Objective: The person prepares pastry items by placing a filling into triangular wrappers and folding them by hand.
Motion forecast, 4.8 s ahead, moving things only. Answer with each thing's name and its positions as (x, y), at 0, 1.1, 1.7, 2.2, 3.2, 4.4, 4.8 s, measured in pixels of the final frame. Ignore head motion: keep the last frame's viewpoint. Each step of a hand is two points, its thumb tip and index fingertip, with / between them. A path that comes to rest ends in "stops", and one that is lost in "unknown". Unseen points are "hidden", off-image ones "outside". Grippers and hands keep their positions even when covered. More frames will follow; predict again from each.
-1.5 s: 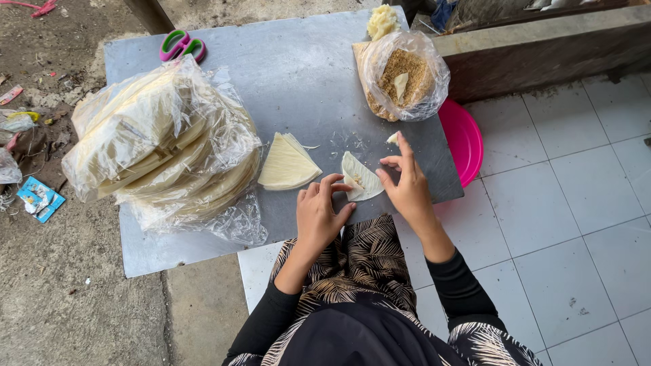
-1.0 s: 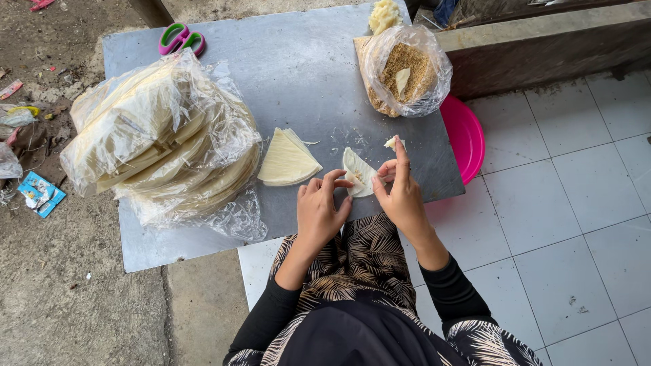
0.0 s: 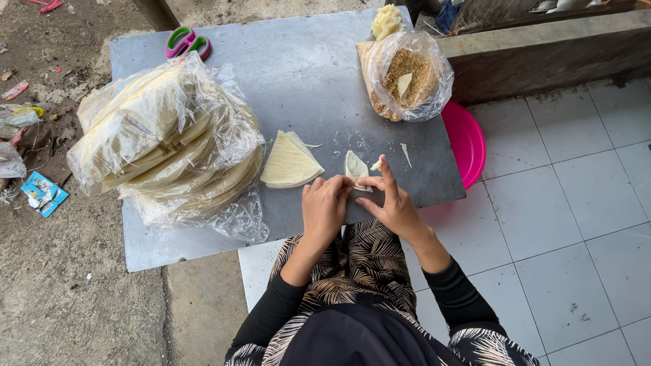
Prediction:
triangular pastry wrapper: hidden hidden hidden hidden hidden (289, 124) (363, 171)
left hand: (350, 187)/(349, 186) (352, 179)/(347, 177) (349, 176)/(346, 175) (350, 177)/(345, 175) (323, 179)/(301, 168) (288, 138)/(285, 138) (365, 195)/(363, 182)
right hand: (360, 201)/(387, 159) (358, 179)/(370, 141) (359, 172)/(365, 142) (359, 180)/(363, 148) (362, 178)/(349, 141) (508, 136)/(521, 110) (405, 171)/(410, 150)

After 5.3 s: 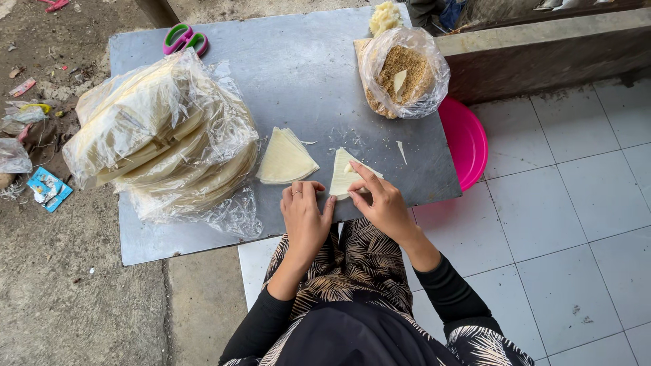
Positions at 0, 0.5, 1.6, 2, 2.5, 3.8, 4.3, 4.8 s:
triangular pastry wrapper: (350, 175) (377, 176) (354, 184) (355, 185) (352, 185) (348, 184) (352, 188) (350, 194)
left hand: (333, 198)/(319, 187) (345, 188)/(335, 185) (349, 201)/(331, 201) (342, 196)/(331, 200) (339, 196)/(328, 200) (339, 193)/(326, 197) (338, 198)/(325, 200) (337, 195)/(321, 186)
right hand: (351, 194)/(355, 162) (389, 166)/(409, 139) (373, 178)/(350, 162) (374, 167)/(359, 158) (373, 173)/(347, 158) (366, 172)/(349, 156) (377, 169)/(354, 159) (366, 175)/(348, 164)

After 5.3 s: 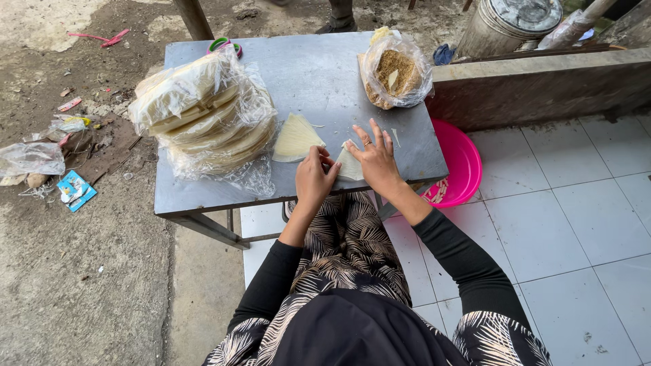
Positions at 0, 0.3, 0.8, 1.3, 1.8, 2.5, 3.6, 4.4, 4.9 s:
triangular pastry wrapper: (350, 165) (349, 162) (357, 166) (357, 166) (357, 166) (357, 166) (357, 166) (353, 144) (357, 169)
small pale scoop piece: (393, 78) (393, 78) (393, 78) (395, 77) (395, 76) (385, 81) (358, 150) (357, 133) (400, 74)
left hand: (340, 163)/(325, 154) (340, 163)/(325, 155) (341, 165)/(328, 158) (344, 163)/(330, 156) (344, 164)/(332, 157) (343, 164)/(332, 158) (341, 163)/(330, 154) (343, 142)/(333, 134) (343, 169)/(334, 159)
right hand: (363, 155)/(347, 145) (364, 158)/(344, 150) (403, 117)/(400, 90) (391, 80)/(410, 48) (395, 74)/(405, 40) (377, 83)/(394, 44) (354, 148)/(371, 110) (360, 141)/(362, 112) (404, 77)/(423, 46)

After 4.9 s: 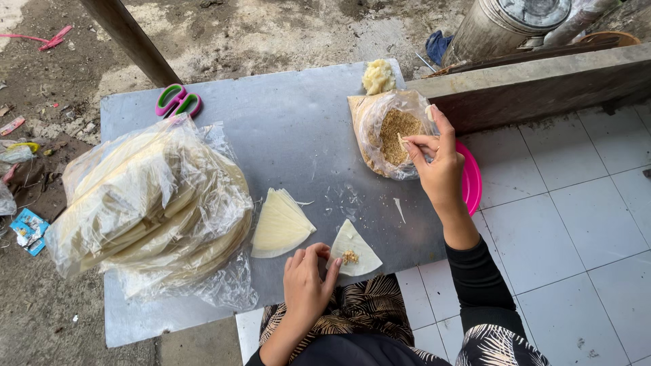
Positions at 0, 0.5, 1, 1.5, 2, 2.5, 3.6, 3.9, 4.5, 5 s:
triangular pastry wrapper: (353, 252) (353, 252) (354, 252) (354, 254) (353, 251) (353, 246) (350, 240) stops
left hand: (338, 260)/(327, 250) (340, 263)/(325, 249) (346, 273)/(331, 253) (342, 278)/(340, 266) (342, 274)/(343, 267) (343, 261)/(340, 259) (349, 254)/(338, 254) (346, 258)/(342, 254) (343, 250)/(339, 248) (344, 250)/(341, 245)
right hand: (408, 143)/(432, 110) (411, 153)/(418, 123) (372, 257)/(381, 224) (371, 260)/(386, 227) (370, 263)/(392, 227) (353, 270)/(371, 236) (354, 255)/(369, 221) (350, 263)/(365, 232) (350, 248)/(357, 215) (353, 251)/(359, 226)

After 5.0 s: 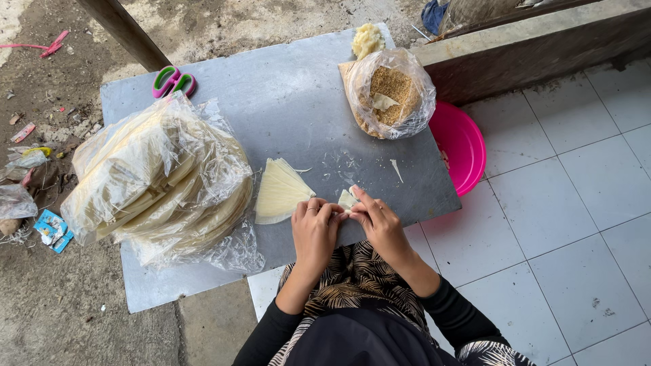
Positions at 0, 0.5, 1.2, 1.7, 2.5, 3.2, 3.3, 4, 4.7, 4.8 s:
triangular pastry wrapper: (347, 203) (346, 207) (341, 194) (449, 147) hidden hidden hidden hidden hidden hidden
triangular pastry wrapper: hidden hidden hidden (284, 191) (363, 203) stops
left hand: (343, 214)/(339, 211) (344, 213)/(328, 203) (313, 214)/(294, 206) (294, 213)/(290, 209) (357, 216)/(350, 202) (347, 206)/(337, 200) (347, 205)/(337, 201) (346, 206)/(332, 189) stops
right hand: (351, 215)/(355, 189) (356, 221)/(351, 195) (356, 197)/(341, 159) (448, 149)/(489, 125) (396, 190)/(378, 175) (399, 186)/(384, 181) (409, 176)/(389, 170) (389, 199)/(363, 185) (404, 187)/(374, 182) (410, 180)/(386, 168)

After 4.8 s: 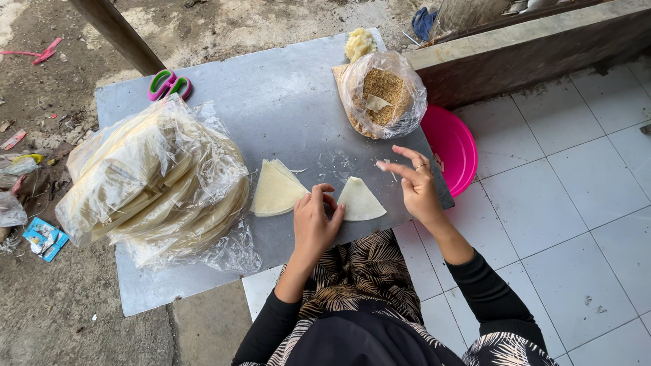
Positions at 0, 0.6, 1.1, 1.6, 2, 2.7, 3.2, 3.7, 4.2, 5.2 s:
plastic bag of brown filling: (381, 97) (381, 97) (381, 97) (381, 97) (381, 97) (376, 84) (378, 86) (379, 93) stops
small pale scoop piece: (375, 103) (374, 104) hidden hidden hidden hidden hidden (399, 93) (398, 92) (396, 88)
left hand: (342, 207)/(331, 190) (345, 205)/(329, 185) (346, 204)/(331, 185) (345, 196)/(332, 181) (340, 114)/(372, 134) (335, 87)/(387, 102) (336, 81)/(390, 103) (333, 152)/(346, 151) (333, 107)/(367, 118) (328, 189)/(315, 170)
right hand: (405, 178)/(381, 165) (379, 112)/(374, 74) (377, 105)/(388, 67) (383, 90)/(390, 51) (395, 88)/(397, 47) (387, 96)/(385, 51) (377, 107)/(368, 69) (394, 88)/(419, 44) (375, 109)/(380, 60) (390, 89)/(421, 41)

